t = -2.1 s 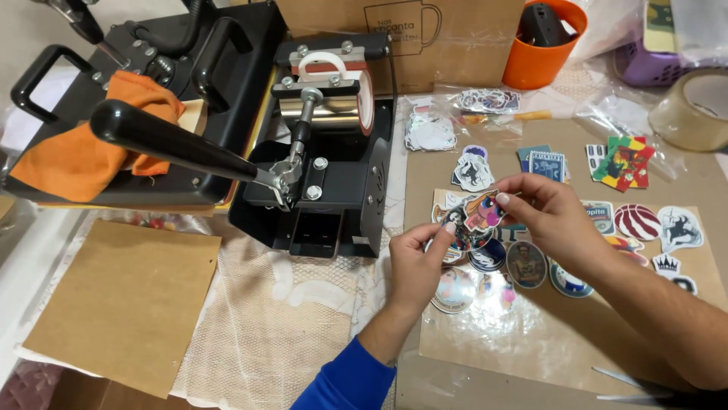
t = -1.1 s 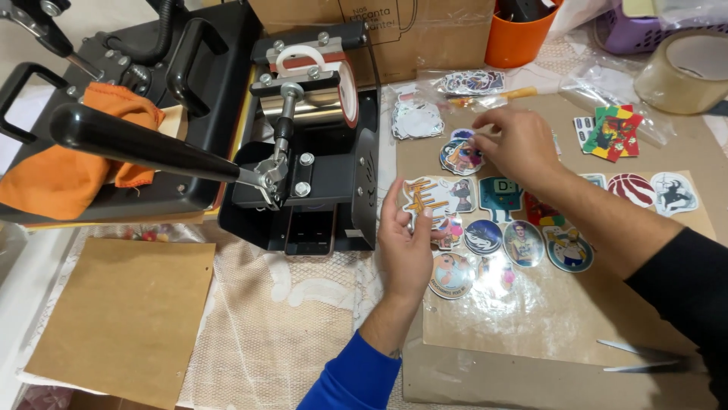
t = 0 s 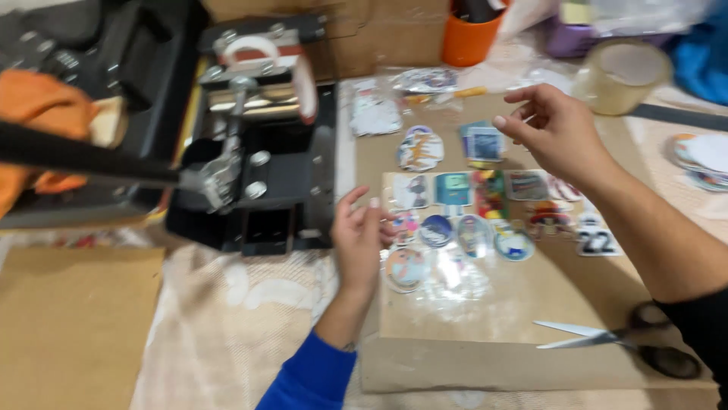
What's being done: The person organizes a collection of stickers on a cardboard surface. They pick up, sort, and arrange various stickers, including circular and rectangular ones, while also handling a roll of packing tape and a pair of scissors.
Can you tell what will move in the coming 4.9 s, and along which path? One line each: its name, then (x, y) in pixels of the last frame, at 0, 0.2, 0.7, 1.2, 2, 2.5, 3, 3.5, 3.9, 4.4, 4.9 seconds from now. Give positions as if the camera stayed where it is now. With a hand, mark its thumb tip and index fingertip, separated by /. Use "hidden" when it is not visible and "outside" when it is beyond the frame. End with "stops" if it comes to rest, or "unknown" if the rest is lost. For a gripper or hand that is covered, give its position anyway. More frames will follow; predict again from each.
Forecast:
stack of round stickers: (703, 159) (703, 159) outside outside (719, 148) (554, 257) (481, 254) (488, 286) (489, 299) (472, 286) (481, 286)
round dark multicolored sticker with white back: (709, 153) (709, 153) (699, 153) (697, 163) (658, 154) (525, 255) (467, 269) (495, 306) (499, 315) (533, 299) (473, 296)
left hand: (376, 205)/(369, 190) (370, 212)/(371, 199) (646, 183)/(644, 156) (721, 147)/(663, 130) (675, 152)/(660, 140) (529, 256)/(530, 239) (450, 270)/(446, 231) (476, 301)/(484, 248) (484, 305)/(484, 265) (468, 287)/(460, 258) (468, 291)/(464, 261)
right hand: (498, 121)/(506, 103) outside (714, 170)/(717, 137) (717, 185)/outside (722, 191)/outside (577, 255)/(572, 261) (537, 217)/(531, 203) (522, 273)/(518, 257) (508, 322)/(491, 271) (576, 315)/(553, 305) (528, 300)/(498, 282)

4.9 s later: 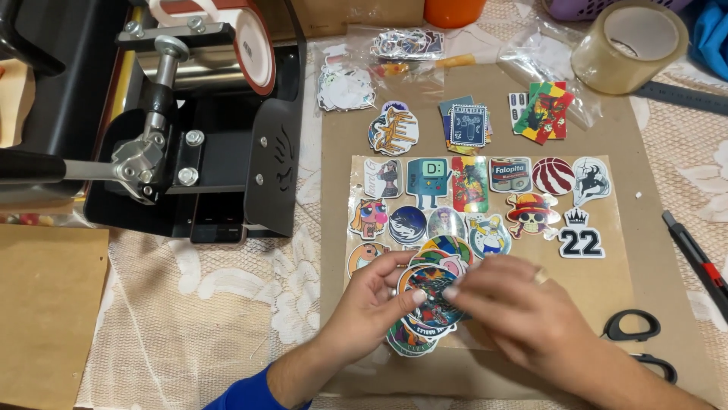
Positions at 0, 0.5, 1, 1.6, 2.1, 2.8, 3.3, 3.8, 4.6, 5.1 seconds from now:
stack of round stickers: (429, 297) (449, 335) (478, 340) (475, 333) (486, 315) (484, 264) (489, 262) (511, 240) (511, 267) (519, 240)
round dark multicolored sticker with white back: (431, 296) hidden hidden hidden hidden hidden (490, 261) (509, 237) (516, 240) (520, 242)
green rectangular Brazil flag sticker: hidden hidden hidden hidden hidden (464, 198) (482, 121) stops
left hand: (423, 295)/(423, 259) (400, 297)/(425, 293) (450, 364)/(435, 315) (426, 313)/(441, 301) (440, 292)/(459, 282) (457, 201)/(462, 199) (493, 112)/(478, 97) (484, 286)/(494, 250) (486, 318)/(488, 262) (478, 281)/(476, 240)
right hand: (479, 315)/(449, 293) (495, 356)/(469, 336) (498, 352)/(487, 325) (499, 343)/(487, 312) (509, 311)/(500, 298) (493, 282)/(498, 270) (495, 269)/(500, 236) (515, 246)/(511, 226) (518, 254)/(498, 228) (521, 253)/(531, 216)

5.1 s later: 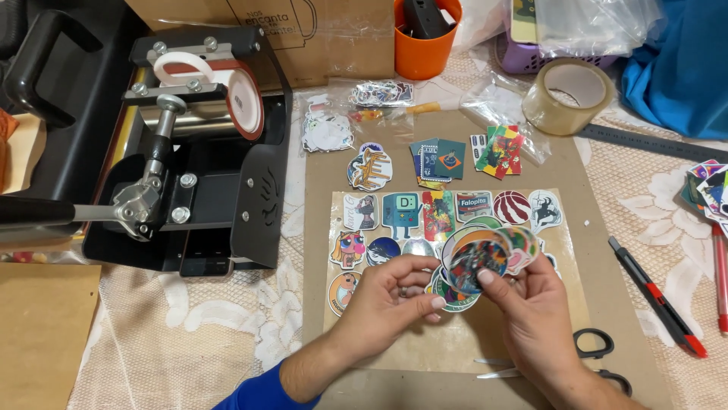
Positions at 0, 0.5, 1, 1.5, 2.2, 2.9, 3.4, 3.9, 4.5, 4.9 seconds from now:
stack of round stickers: (480, 264) (391, 198) (377, 168) (368, 170) stops
round dark multicolored sticker with white back: (478, 265) (392, 197) (371, 174) (360, 180) (360, 180) (360, 180) (364, 174) (440, 247) (476, 284) (483, 293)
left hand: (443, 302)/(442, 265) (375, 207)/(377, 207) (365, 177)/(358, 142) (239, 282)/(226, 268) (273, 309)/(274, 311) (363, 257)/(366, 240) (367, 197)/(361, 190) (426, 251)/(425, 232) (465, 295)/(477, 272) (473, 318)/(482, 281)
right hand: (482, 276)/(491, 242) (449, 304)/(452, 255) (450, 306)/(441, 276) (467, 300)/(454, 280) (464, 326)/(455, 300) (480, 346)/(487, 334) (509, 283)/(513, 283) (498, 294)/(498, 292) (487, 294)/(489, 294) (487, 295)/(496, 285)

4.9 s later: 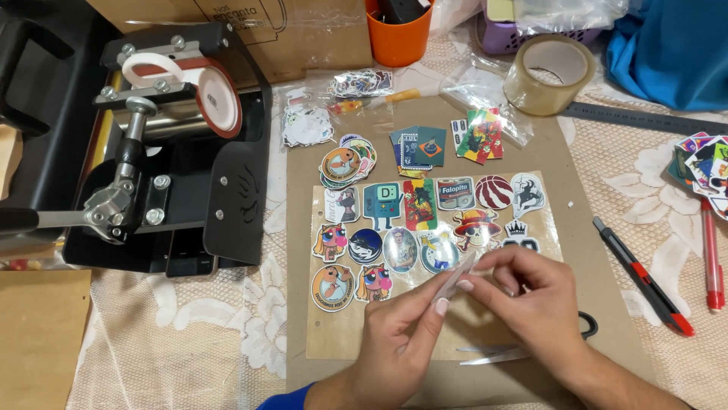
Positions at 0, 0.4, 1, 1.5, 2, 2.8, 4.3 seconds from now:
round dark multicolored sticker with white back: (454, 278) (447, 279) (435, 317) (321, 246) (317, 259) hidden (277, 315)
roll of clear packing tape: (549, 74) (549, 74) (549, 74) (549, 74) (549, 74) (540, 72) (557, 146)
left hand: (442, 304)/(452, 266) (445, 291)/(433, 257) (428, 324)/(440, 277) (314, 262)/(316, 248) (292, 255)/(306, 235) (387, 241)/(382, 223) (473, 210)/(466, 210)
right hand: (464, 280)/(474, 270) (455, 285)/(484, 305) (546, 289)/(549, 266) (542, 276)/(539, 255) (530, 270)/(523, 249) (531, 109)/(545, 62) (537, 223)/(553, 198)

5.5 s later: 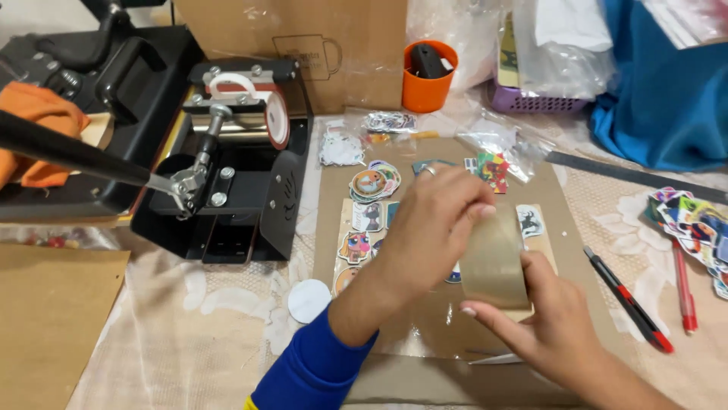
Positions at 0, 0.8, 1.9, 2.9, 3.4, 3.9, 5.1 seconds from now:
roll of clear packing tape: (495, 256) (477, 344) (478, 331) (481, 324) (477, 316) stops
black-handled scissors: (529, 356) (536, 353) (646, 334) (630, 322) (623, 308) (618, 298) (659, 341)
left hand: (489, 206)/(486, 210) (523, 261)/(515, 286) (523, 248)/(529, 264) (520, 238)/(523, 256) (281, 314)/(266, 317) (264, 316)/(248, 310) (527, 270)/(525, 269)
right hand: (470, 314)/(509, 267) (579, 388)/(541, 340) outside/(650, 348) (608, 378)/(626, 338) unknown

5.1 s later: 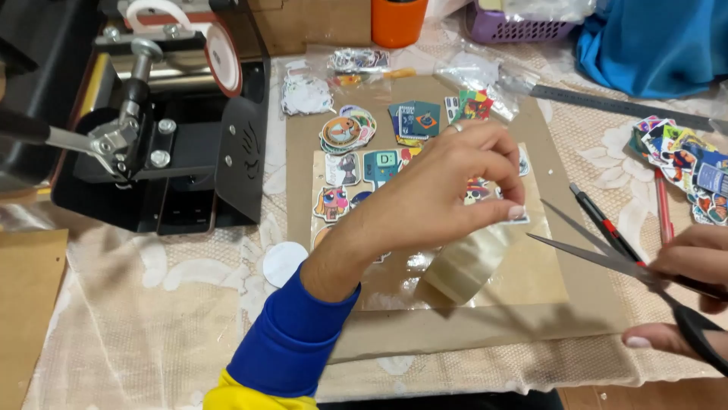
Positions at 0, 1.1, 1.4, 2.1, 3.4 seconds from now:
black-handled scissors: (640, 271) (610, 261) (601, 246) hidden (594, 239)
left hand: (521, 211)/(518, 210) (523, 200)/(519, 201) (490, 219)/(564, 147) (497, 201)/(538, 135) (493, 198)/(535, 131)
right hand: (624, 349)/(642, 287) (595, 317)/(605, 273) (590, 297)/(603, 247) unknown

